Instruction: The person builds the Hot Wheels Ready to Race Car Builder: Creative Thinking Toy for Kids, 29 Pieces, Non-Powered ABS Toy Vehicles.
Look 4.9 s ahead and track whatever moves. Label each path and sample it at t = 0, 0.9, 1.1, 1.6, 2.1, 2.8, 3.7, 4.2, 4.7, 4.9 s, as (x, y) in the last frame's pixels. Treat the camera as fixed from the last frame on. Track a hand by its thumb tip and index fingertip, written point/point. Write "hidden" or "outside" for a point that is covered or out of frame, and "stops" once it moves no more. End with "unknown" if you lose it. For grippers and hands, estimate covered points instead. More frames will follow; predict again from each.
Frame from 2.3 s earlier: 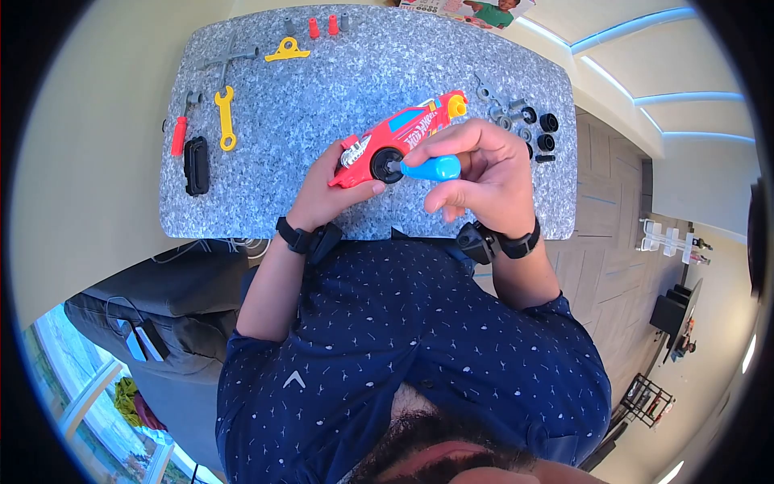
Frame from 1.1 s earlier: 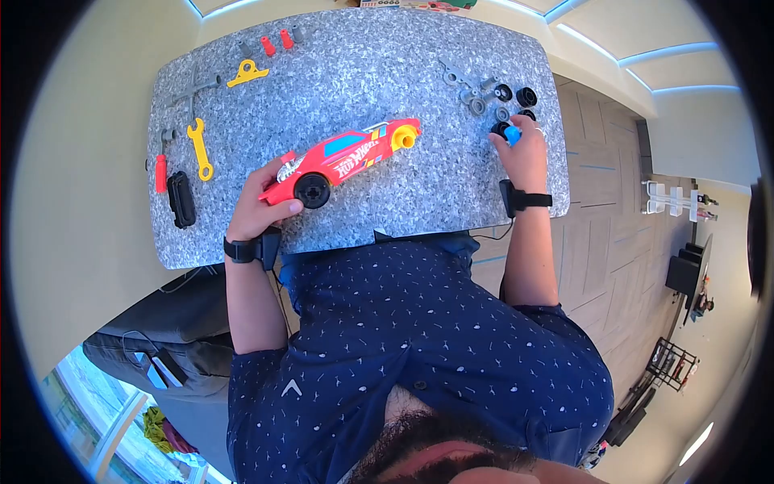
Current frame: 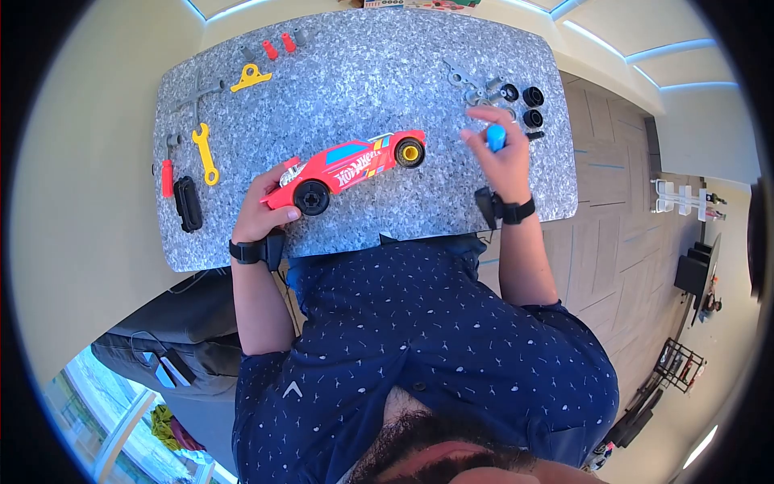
blue-handled screwdriver: (496, 137) (504, 140) (490, 143) (441, 160) (445, 154) (438, 157) (496, 115) (495, 109) (497, 108) (507, 126)
gray wheel rim: hidden (468, 136) (450, 147) (412, 156) stops
gray toy screw: hidden (492, 94) (492, 94) (492, 94) (492, 94) (492, 94) hidden hidden (484, 93) (458, 118)
right hand: (460, 138)/(471, 114) (469, 137)/(469, 118) (454, 147)/(453, 130) (423, 155)/(413, 141) (423, 149)/(421, 140) (406, 170)/(404, 140) (484, 115)/(489, 96) (483, 111)/(491, 90) (487, 107)/(491, 92) (473, 124)/(474, 110)

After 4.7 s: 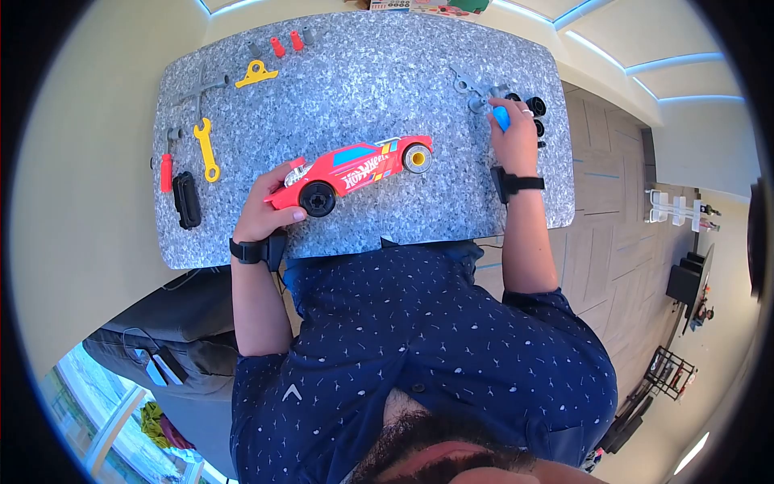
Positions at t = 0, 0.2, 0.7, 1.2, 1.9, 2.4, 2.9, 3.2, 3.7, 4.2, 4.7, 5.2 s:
red toy car body: (351, 169) (351, 169) (352, 168) (352, 157) (349, 152) (353, 156) (353, 157) (353, 157) (353, 157) (358, 167) (386, 176) (394, 128)
blue-handled screwdriver: (501, 117) (513, 136) (439, 177) (496, 163) (455, 163) (452, 168) (449, 168) (445, 171) (442, 170) (479, 182) (461, 189) (454, 183)
black toy wheel: (416, 157) (416, 158) (413, 156) (414, 139) (410, 135) (412, 145) (411, 145) (411, 146) (411, 146) (432, 164) (392, 250) hidden
gray wheel rim: (417, 159) (417, 158) (415, 157) (417, 140) (413, 137) (414, 146) (414, 147) (413, 147) (413, 147) (433, 165) hidden hidden
gray toy screw: (490, 102) (468, 127) (415, 161) (419, 142) (417, 141) (417, 149) (416, 149) (415, 150) (415, 150) hidden hidden hidden
left hand: (303, 216)/(305, 165) (302, 216)/(305, 165) (306, 215)/(305, 165) (316, 213)/(304, 161) (334, 217)/(303, 155) (341, 222)/(307, 151) unknown
right hand: (491, 115)/(495, 101) (480, 133)/(481, 119) (419, 174)/(414, 149) (493, 165)/(497, 147) (455, 166)/(467, 145) (456, 166)/(464, 144) (453, 169)/(462, 145) (446, 173)/(449, 158) (442, 174)/(445, 159) (458, 164)/(454, 168) (435, 203)/(420, 171) (418, 181)/(434, 147)

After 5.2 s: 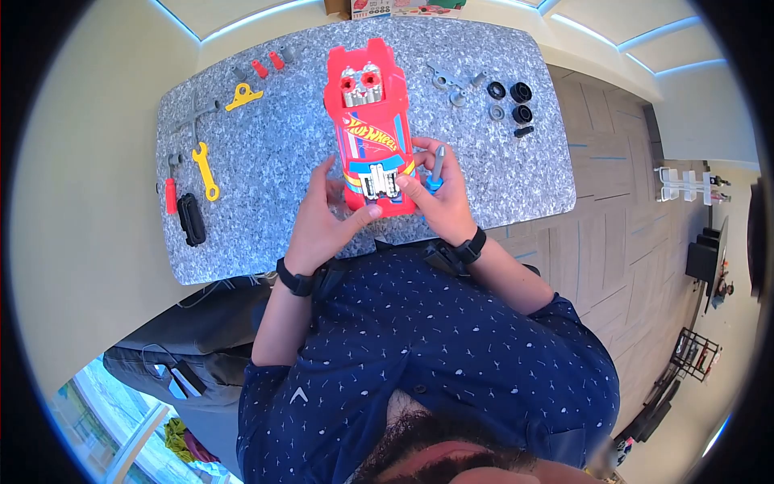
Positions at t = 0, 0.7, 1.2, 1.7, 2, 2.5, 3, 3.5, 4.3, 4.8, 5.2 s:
red toy car body: (370, 131) (336, 140) (343, 141) (345, 140) (345, 141) (343, 141) (354, 143) (356, 142) (352, 142) (357, 144) (359, 145)
blue-handled screwdriver: (435, 177) (530, 115) (543, 99) (400, 201) (394, 209) (509, 102) (491, 107) (498, 113) (476, 143) (402, 181) (397, 190)
black toy wheel: (521, 114) (521, 114) (528, 98) (356, 208) (354, 206) (350, 208) (347, 207) (349, 206) (356, 196) (361, 202) (364, 203)
gray wheel rim: (496, 113) (496, 113) (496, 113) (496, 113) (496, 113) (494, 115) (493, 117) (491, 119) (445, 146) (363, 202) (362, 202)
left hand: (383, 214)/(341, 159) (348, 204)/(332, 143) (340, 202)/(319, 134) (332, 216)/(317, 132) (326, 228)/(321, 135) (335, 211)/(324, 135) (314, 223)/(326, 135) (343, 220)/(330, 137) (362, 218)/(326, 137) (372, 223)/(329, 136) (372, 222)/(331, 136)
right hand: (397, 179)/(412, 144) (503, 110)/(522, 101) (517, 103)/(528, 84) (363, 229)/(347, 193) (358, 227)/(346, 186) (487, 104)/(496, 92) (464, 104)/(472, 91) (485, 125)/(497, 107) (444, 147)/(443, 135) (365, 201)/(364, 188) (363, 205)/(362, 188)

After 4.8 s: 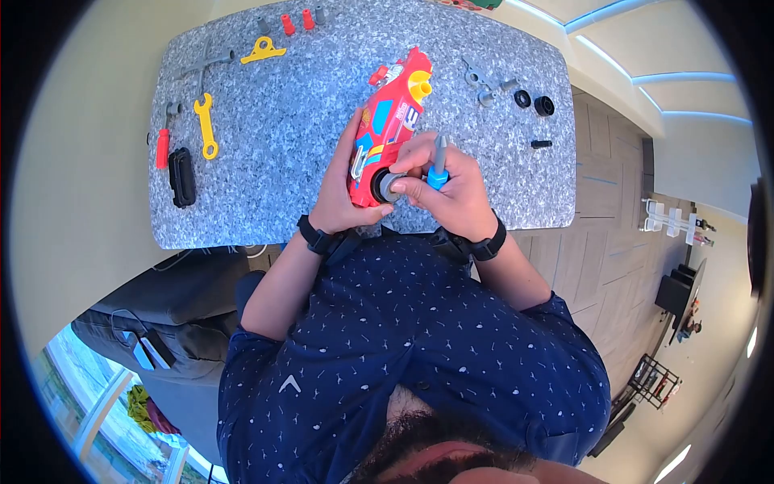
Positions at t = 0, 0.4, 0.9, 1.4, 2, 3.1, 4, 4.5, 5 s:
blue-handled screwdriver: (438, 173) (430, 181) (424, 196) (517, 109) (487, 175) (444, 197) (443, 199) stops
gray toy screw: (508, 85) (508, 85) (508, 85) (508, 85) (433, 166) (405, 190) (402, 191) stops
left hand: (395, 210)/(359, 110) (395, 208)/(361, 110) (392, 206)/(359, 111) (392, 204)/(359, 111) (396, 203)/(352, 108) (382, 200)/(350, 106) (384, 200)/(353, 109) (385, 202)/(353, 107) (389, 206)/(354, 108)
right hand: (394, 186)/(396, 172) (391, 190)/(392, 172) (386, 206)/(385, 173) (506, 103)/(513, 86) (454, 169)/(432, 158) (454, 209)/(438, 186) (443, 206)/(451, 161) (440, 209)/(441, 176) (434, 214)/(435, 196)

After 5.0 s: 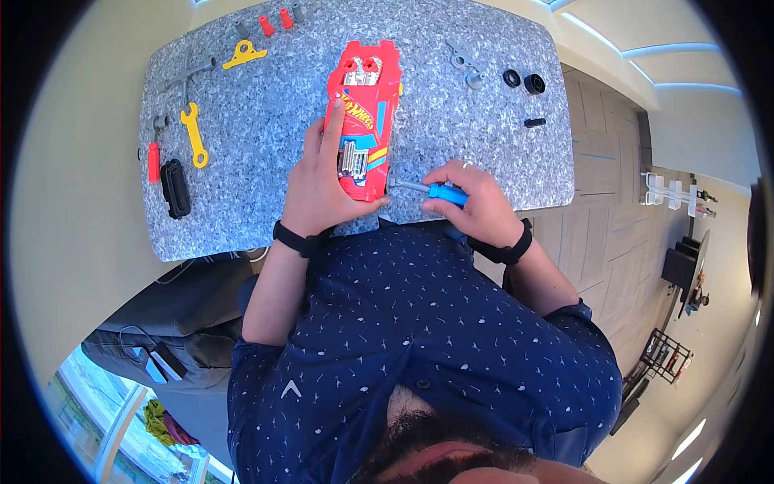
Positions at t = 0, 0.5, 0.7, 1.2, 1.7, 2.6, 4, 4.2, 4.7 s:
red toy car body: (365, 121) (366, 126) (365, 131) (347, 117) (348, 140) (354, 144) (361, 159) (359, 160) (355, 166)
blue-handled screwdriver: (435, 190) (561, 120) (563, 89) (570, 73) (455, 142) (456, 144) (523, 116) (500, 150) (453, 168)
black toy wheel: (388, 181) (362, 189) (329, 189) (292, 159) (289, 172) (286, 172) (287, 190) stops
black toy wheel: (535, 83) (535, 83) (535, 83) (548, 63) (409, 136) (397, 148) (399, 170) stops
gray wheel rim: (391, 181) (364, 190) (330, 190) (292, 161) (289, 173) (286, 173) (287, 191) stops
black wheel rim: (512, 77) (512, 77) (512, 77) (512, 77) (512, 77) (512, 77) (494, 97) (460, 136) (405, 170)
gray toy screw: (391, 181) (367, 192) (331, 191) (292, 161) (289, 173) (285, 174) (285, 192) stops
left hand: (383, 198)/(337, 101) (367, 217)/(336, 103) (327, 213)/(336, 115) (327, 171)/(313, 120) (324, 178)/(318, 129) (313, 196)/(293, 127) (419, 191)/(402, 133) (419, 196)/(404, 132) (402, 191)/(402, 135)
right hand: (429, 201)/(428, 183) (535, 114)/(544, 106) (541, 102)/(553, 76) (537, 79)/(542, 53) (418, 166)/(412, 116) (425, 152)/(425, 124) (497, 101)/(495, 86) (465, 145)/(457, 133) (418, 170)/(410, 152)

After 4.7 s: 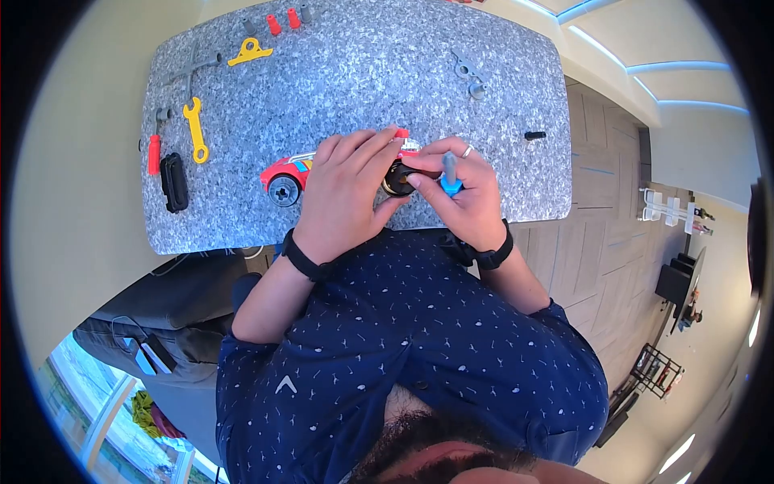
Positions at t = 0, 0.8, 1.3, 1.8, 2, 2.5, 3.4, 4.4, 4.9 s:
red toy car body: (353, 172) (352, 169) (360, 167) (358, 166) (359, 166) (356, 168) (365, 159) (360, 167) (359, 167)
blue-handled screwdriver: (451, 179) (428, 197) (526, 160) (538, 146) (490, 190) (460, 186) (453, 145) (447, 194) (439, 186)
black toy wheel: (283, 190) (284, 188) (284, 186) (284, 187) (285, 187) (283, 188) (289, 175) (288, 184) (288, 183)
black toy wheel: (397, 180) (396, 174) (399, 173) (399, 173) (400, 174) (399, 174) (405, 163) (394, 176) (393, 174)
gray wheel rim: (283, 191) (284, 189) (284, 187) (284, 188) (285, 188) (283, 189) (288, 177) (288, 185) (288, 184)
gray toy screw: (282, 192) (283, 190) (283, 189) (282, 189) (283, 189) (282, 190) (287, 177) (286, 186) (287, 185)
black toy screw: (535, 136) (535, 136) (535, 136) (524, 126) (451, 181) (408, 184) (411, 168) hidden hidden
left hand: (399, 198)/(402, 143) (394, 192)/(393, 142) (396, 192)/(395, 141) (395, 194)/(395, 141) (402, 200)/(400, 141) (407, 198)/(399, 141) (431, 197)/(424, 127) (410, 190)/(417, 166) (407, 187)/(422, 150)
right hand: (416, 179)/(409, 160) (396, 196)/(399, 161) (505, 149)/(522, 133) (515, 133)/(515, 118) (455, 182)/(438, 167) (421, 187)/(415, 174) (445, 159)/(448, 115) (424, 230)/(438, 174) (435, 238)/(438, 193)

